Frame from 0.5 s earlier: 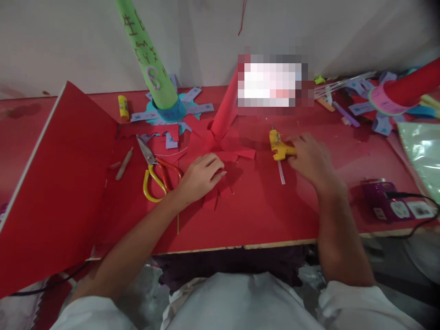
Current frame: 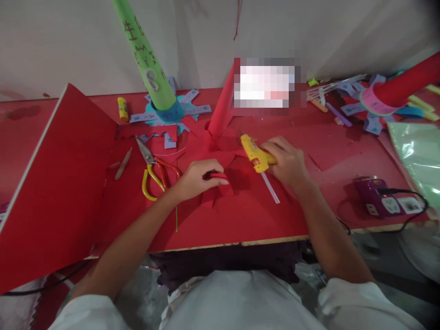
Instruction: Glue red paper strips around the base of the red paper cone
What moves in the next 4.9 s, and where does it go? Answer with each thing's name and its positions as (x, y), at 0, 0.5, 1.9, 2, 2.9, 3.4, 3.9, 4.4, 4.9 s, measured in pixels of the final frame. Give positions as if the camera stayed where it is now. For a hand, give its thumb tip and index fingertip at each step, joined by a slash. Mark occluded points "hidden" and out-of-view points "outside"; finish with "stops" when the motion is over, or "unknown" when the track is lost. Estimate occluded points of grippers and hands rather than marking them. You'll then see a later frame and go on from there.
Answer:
yellow hot glue gun: (258, 156) (231, 171) (224, 171) (225, 171) (226, 171) (228, 169) (230, 169) (231, 173) (254, 162)
red paper strip: (223, 182) (213, 222) (218, 222) (218, 222) (219, 221) (219, 221) (220, 220) (223, 216) (227, 209)
left hand: (228, 182)/(219, 177) (221, 217)/(216, 217) (225, 216)/(214, 211) (225, 216)/(213, 211) (225, 215)/(214, 210) (225, 214)/(213, 209) (226, 212)/(214, 209) (228, 201)/(209, 203) (227, 196)/(212, 198)
right hand: (264, 157)/(258, 148) (244, 169)/(239, 167) (236, 171)/(234, 169) (237, 171)/(235, 169) (238, 170)/(236, 169) (239, 171)/(239, 170) (246, 170)/(242, 171) (241, 174)/(236, 170) (262, 165)/(255, 158)

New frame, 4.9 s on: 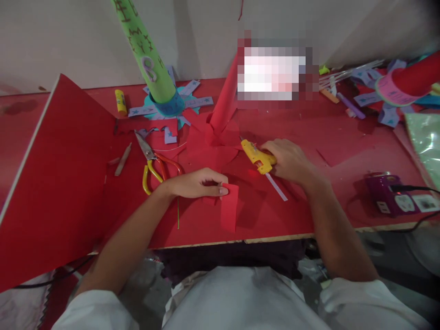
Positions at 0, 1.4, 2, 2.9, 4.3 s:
yellow hot glue gun: (259, 158) (279, 145) stops
red paper strip: (230, 207) (219, 166) (216, 165) stops
left hand: (231, 193)/(215, 196) (212, 155)/(210, 159) (209, 151)/(208, 153) (210, 156)/(212, 153) (206, 157)/(210, 155)
right hand: (266, 161)/(259, 153) (252, 156)/(248, 158) (220, 182)/(216, 164) (221, 180)/(217, 165) (214, 166)/(215, 160)

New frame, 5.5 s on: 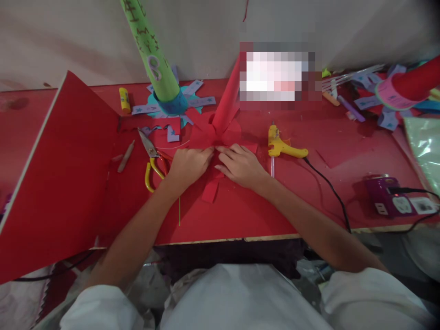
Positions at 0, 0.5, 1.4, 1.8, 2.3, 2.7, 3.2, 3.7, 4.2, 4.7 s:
red paper cone with base: (225, 111) (225, 111) (220, 109) (222, 112) (222, 109) (225, 106) (225, 110) (228, 105) (219, 100) (222, 92)
red paper strip: (215, 165) (216, 165) (217, 166) (214, 167) (216, 167) (219, 165) (221, 162) (223, 159) hidden hidden
left hand: (208, 155)/(212, 151) (210, 153)/(210, 154) (206, 144)/(209, 134) (203, 144)/(204, 123) (207, 142)/(206, 123) (202, 144)/(204, 127) (205, 150)/(206, 132) (203, 147)/(203, 131) (205, 147)/(211, 129) (209, 149)/(216, 126)
right hand: (216, 166)/(218, 160) (221, 160)/(221, 159) (228, 154)/(226, 126) (227, 155)/(224, 129) (227, 155)/(225, 124) (233, 149)/(228, 125) (224, 165)/(216, 156) (229, 160)/(221, 150) (226, 158)/(218, 139) (232, 153)/(222, 127)

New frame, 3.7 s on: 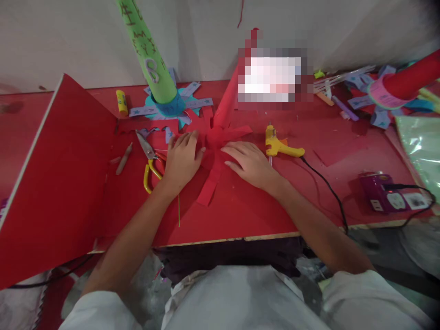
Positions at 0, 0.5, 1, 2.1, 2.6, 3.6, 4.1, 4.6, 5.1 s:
yellow hot glue gun: (276, 146) (276, 146) (276, 146) (276, 146) (276, 146) (276, 146) (276, 146) (276, 146) (267, 149)
red paper cone with base: (225, 106) (217, 101) (219, 94) (227, 93) (225, 105) stops
red paper strip: (221, 159) hidden hidden hidden hidden hidden (241, 150) stops
left hand: (201, 148)/(201, 132) (204, 148)/(209, 130) (207, 150)/(214, 127) (214, 153)/(221, 132) (207, 155)/(216, 140) (212, 154)/(215, 153) (226, 183)/(224, 174) (224, 181)/(227, 171) (226, 180)/(224, 176)
right hand: (228, 161)/(219, 151) (224, 158)/(216, 139) (231, 154)/(220, 128) (234, 149)/(227, 132) (230, 153)/(222, 144) (229, 153)/(222, 144) (284, 138)/(269, 135) (286, 145)/(280, 137) unknown

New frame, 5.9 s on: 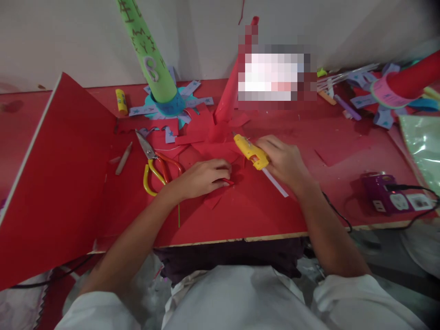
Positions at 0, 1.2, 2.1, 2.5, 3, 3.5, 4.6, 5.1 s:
yellow hot glue gun: (253, 153) (231, 157) (232, 158) (233, 158) (235, 158) (236, 157) (274, 149) (266, 149)
red paper strip: (215, 195) (218, 199) (218, 200) (219, 200) (218, 200) (230, 193) (184, 131) (204, 144)
left hand: (227, 182)/(228, 183) (227, 184)/(225, 183) (226, 184)/(224, 183) (226, 184)/(224, 182) (227, 183)/(226, 181) (231, 179)/(226, 183) (189, 133)/(179, 134) (201, 136)/(194, 133)
right hand: (257, 156)/(251, 149) (234, 156)/(239, 157) (238, 158)/(240, 158) (240, 158)/(242, 158) (240, 158)/(244, 159) (239, 158)/(242, 158) (277, 154)/(275, 145) (284, 136)/(281, 133)

